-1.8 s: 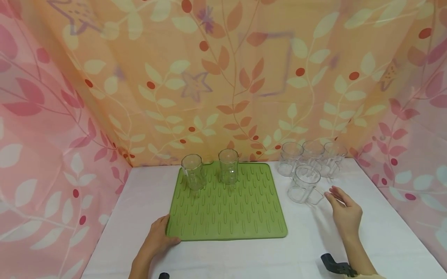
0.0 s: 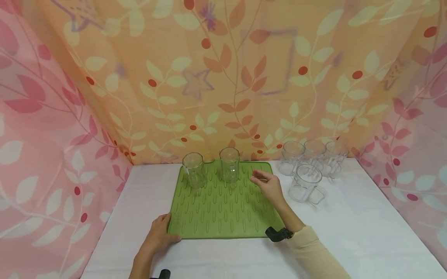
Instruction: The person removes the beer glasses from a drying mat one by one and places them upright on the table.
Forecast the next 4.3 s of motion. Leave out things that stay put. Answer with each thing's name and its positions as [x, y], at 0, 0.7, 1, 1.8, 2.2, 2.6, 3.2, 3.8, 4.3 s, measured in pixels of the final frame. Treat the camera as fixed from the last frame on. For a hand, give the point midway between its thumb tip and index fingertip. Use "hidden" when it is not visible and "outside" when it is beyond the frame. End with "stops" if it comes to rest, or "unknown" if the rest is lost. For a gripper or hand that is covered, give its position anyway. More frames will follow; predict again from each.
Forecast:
right hand: [251, 175] [234, 178] [230, 178] [239, 174] [243, 174] [245, 173] stops

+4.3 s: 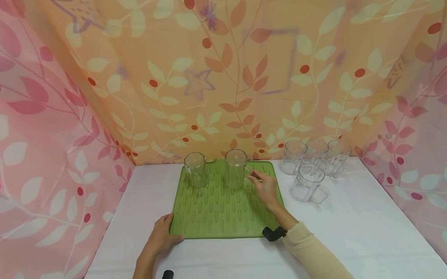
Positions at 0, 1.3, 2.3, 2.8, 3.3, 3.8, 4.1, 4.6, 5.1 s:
clear glass beer mug: [236, 169] [238, 174] [238, 181] [238, 181] [237, 180] [234, 181] [233, 182] [233, 185] [233, 187]
right hand: [249, 175] [254, 181] [256, 187] [256, 187] [256, 188] [255, 190] [254, 191] stops

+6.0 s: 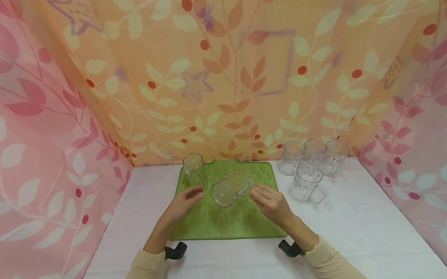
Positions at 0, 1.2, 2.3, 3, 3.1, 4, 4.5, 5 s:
clear glass beer mug: [230, 189] [228, 194] [227, 196] stops
left hand: [202, 191] [226, 186] [223, 185] [222, 188] [222, 187] [220, 189] stops
right hand: [249, 196] [244, 202] [243, 204] [242, 205] [243, 204] [249, 193] stops

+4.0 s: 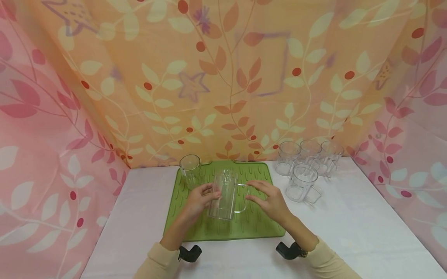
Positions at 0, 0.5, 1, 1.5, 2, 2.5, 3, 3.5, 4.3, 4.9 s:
clear glass beer mug: [223, 195] [224, 197] [224, 198] [226, 199] [226, 199] [226, 199] [227, 199] [228, 199] [228, 194] [242, 178]
left hand: [217, 189] [217, 191] [217, 192] [216, 195] [217, 196] [217, 195] [218, 196] [219, 197] [219, 193] [216, 198]
right hand: [246, 193] [247, 190] [247, 192] [245, 194] [246, 198] [245, 197] [246, 198] [246, 198] [249, 192] [264, 179]

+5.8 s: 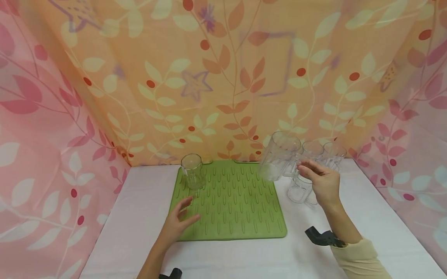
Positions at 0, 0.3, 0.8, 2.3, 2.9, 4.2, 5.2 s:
clear glass beer mug: [279, 157] [288, 154] [304, 152] [344, 162] [341, 173] [327, 183] [327, 184]
left hand: [194, 207] [189, 209] [182, 214] [173, 227] stops
right hand: [300, 165] [310, 162] [327, 160] [368, 174] [363, 185] [344, 196] [344, 198]

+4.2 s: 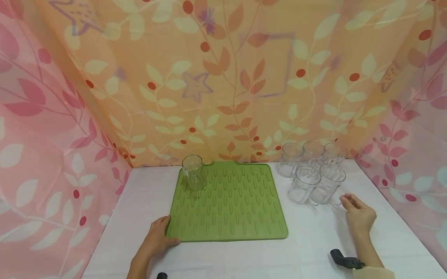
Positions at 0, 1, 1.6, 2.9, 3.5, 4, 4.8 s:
right hand: [345, 196] [345, 199] [354, 196] [256, 189] [226, 187] [209, 186] [192, 188]

